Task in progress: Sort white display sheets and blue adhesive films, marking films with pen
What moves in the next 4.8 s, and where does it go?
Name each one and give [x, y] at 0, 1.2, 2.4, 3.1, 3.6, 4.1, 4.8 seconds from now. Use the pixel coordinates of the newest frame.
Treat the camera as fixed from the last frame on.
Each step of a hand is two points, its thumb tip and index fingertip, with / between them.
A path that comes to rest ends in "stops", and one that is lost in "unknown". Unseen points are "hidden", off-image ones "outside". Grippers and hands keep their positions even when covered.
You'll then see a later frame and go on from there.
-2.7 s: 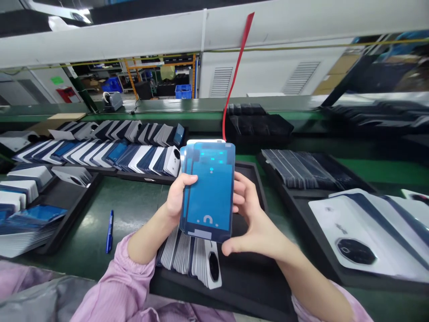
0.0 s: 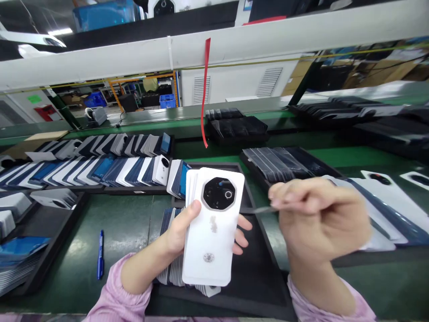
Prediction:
stack of white phone back covers: [212, 226] [215, 230] [196, 212] [216, 228] [213, 224] [212, 222] [212, 228]
clear protective lens film: hidden hidden hidden hidden [225, 214] [222, 206] [292, 161]
left hand: [199, 199]/[243, 218] [215, 195]/[246, 224] [202, 196]/[213, 187] [230, 218]/[229, 206] [213, 240]/[212, 229] [214, 235]/[221, 219] [217, 243]/[221, 211]

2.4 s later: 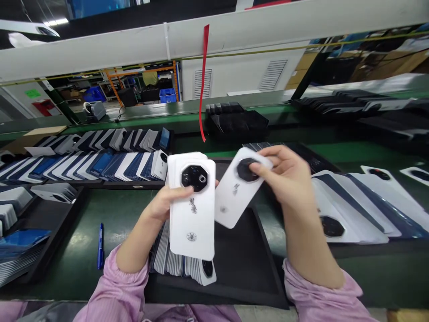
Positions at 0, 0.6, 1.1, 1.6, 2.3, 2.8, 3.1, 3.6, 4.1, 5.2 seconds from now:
stack of white phone back covers: [192, 206] [211, 221] [209, 218] [208, 215] [207, 221] [209, 226] [213, 226] [213, 222] [192, 192] [210, 222]
white phone back cover: hidden hidden hidden hidden hidden hidden hidden hidden [194, 195] [208, 226]
clear protective lens film: hidden hidden [221, 208] [218, 199] [288, 154] [250, 186] [224, 198] [220, 198] hidden hidden
left hand: [198, 189]/[209, 181] [225, 211]/[225, 200] [209, 232]/[208, 222] [210, 227]/[217, 212] [211, 235]/[217, 205] [217, 232]/[220, 207] [222, 229]/[225, 206] [220, 229]/[226, 204] [203, 187]/[206, 176] [224, 217]/[229, 205]
right hand: [247, 165]/[259, 159] [218, 194]/[216, 190] [221, 201]/[226, 201] [229, 197]/[227, 206] [266, 169]/[282, 164] [263, 176]/[269, 174] [231, 193]/[235, 191] [222, 194]/[220, 184] [260, 163]/[277, 157] [234, 179]/[230, 171]

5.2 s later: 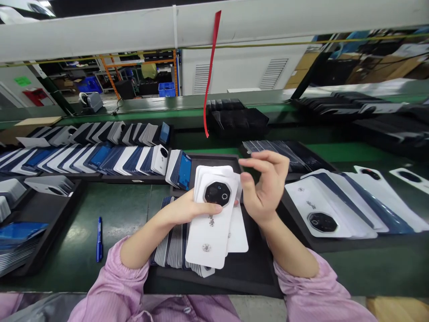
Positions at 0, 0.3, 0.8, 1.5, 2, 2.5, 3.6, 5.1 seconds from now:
stack of white phone back covers: [213, 216] [212, 219] [215, 214] [211, 222] [212, 224] [212, 225] [215, 223] [212, 231]
white phone back cover: [211, 220] [210, 223] [212, 221] [208, 229] [209, 231] [209, 234] [214, 228] [211, 236]
clear protective lens film: hidden hidden [220, 204] [283, 151] [273, 160] [272, 163] [248, 146] hidden
left hand: [229, 212]/[233, 201] [221, 221]/[219, 208] [215, 220]/[218, 212] [222, 226]/[236, 201] [223, 231]/[238, 206] [223, 234]/[242, 213] [223, 226]/[238, 207] [219, 234]/[244, 215]
right hand: [240, 174]/[236, 166] [221, 191]/[219, 191] [224, 191]/[227, 200] [272, 165]/[288, 153] [267, 168]/[281, 158] [267, 170]/[281, 159] [245, 155]/[252, 145] [212, 127]/[209, 129]

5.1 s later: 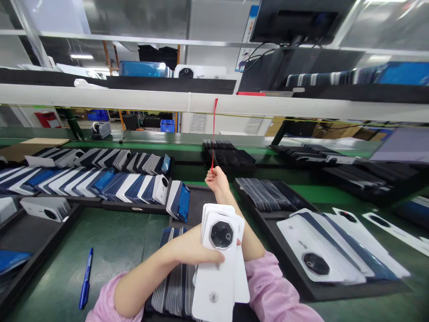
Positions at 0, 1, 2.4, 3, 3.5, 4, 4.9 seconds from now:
stack of white phone back covers: [217, 261] [208, 235] [205, 225] [194, 215] [194, 221] [195, 226] [206, 232]
white phone back cover: [216, 267] [207, 239] [209, 234] [215, 211] hidden hidden hidden
small red sticker: [212, 169] [221, 201] [201, 212] [199, 203] hidden hidden hidden
left hand: [223, 264]/[244, 247] [216, 235]/[219, 212] [216, 224]/[214, 205] [204, 208]/[202, 198] [200, 207]/[203, 197] [201, 210]/[205, 202] [204, 241]/[211, 239]
right hand: [211, 164]/[208, 165] [218, 197]/[221, 199] [212, 215]/[226, 200] [225, 213]/[231, 212] unknown

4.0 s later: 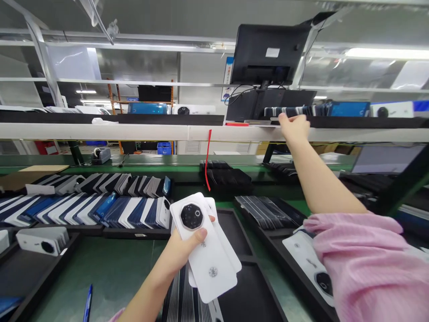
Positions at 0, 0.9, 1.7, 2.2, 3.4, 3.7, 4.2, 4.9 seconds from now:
stack of white phone back covers: [204, 246] [215, 254] [220, 270] [220, 270] [222, 271] [222, 269] [208, 233] [226, 252]
clear protective lens film: hidden [220, 246] [252, 245] [253, 208] [228, 242] [225, 241] hidden hidden
left hand: [210, 229]/[211, 222] [214, 264]/[220, 262] [227, 264]/[237, 252] [227, 267]/[242, 256] [228, 273]/[234, 259] [229, 273]/[233, 256] [220, 230]/[219, 223] [233, 238]/[237, 244]

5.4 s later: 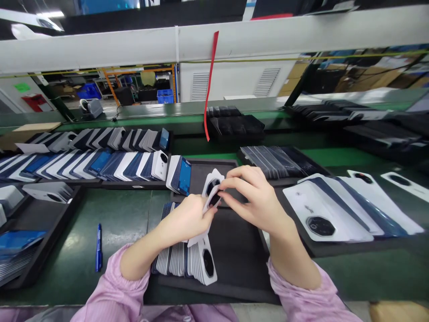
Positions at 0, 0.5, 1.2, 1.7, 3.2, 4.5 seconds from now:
stack of white phone back covers: [208, 206] [213, 224] [214, 233] [216, 239] [211, 215] [235, 225]
clear protective lens film: [214, 196] [256, 209] [281, 163] [284, 160] [215, 192] hidden
left hand: [217, 207]/[220, 210] [226, 215]/[233, 211] [229, 224]/[243, 223] [227, 231]/[243, 228] [223, 217]/[227, 208] [244, 267]/[259, 207]
right hand: [223, 188]/[219, 190] [265, 194]/[284, 198] [277, 169]/[293, 157] [280, 169]/[295, 159] [216, 196]/[238, 168] [223, 260]/[226, 202]

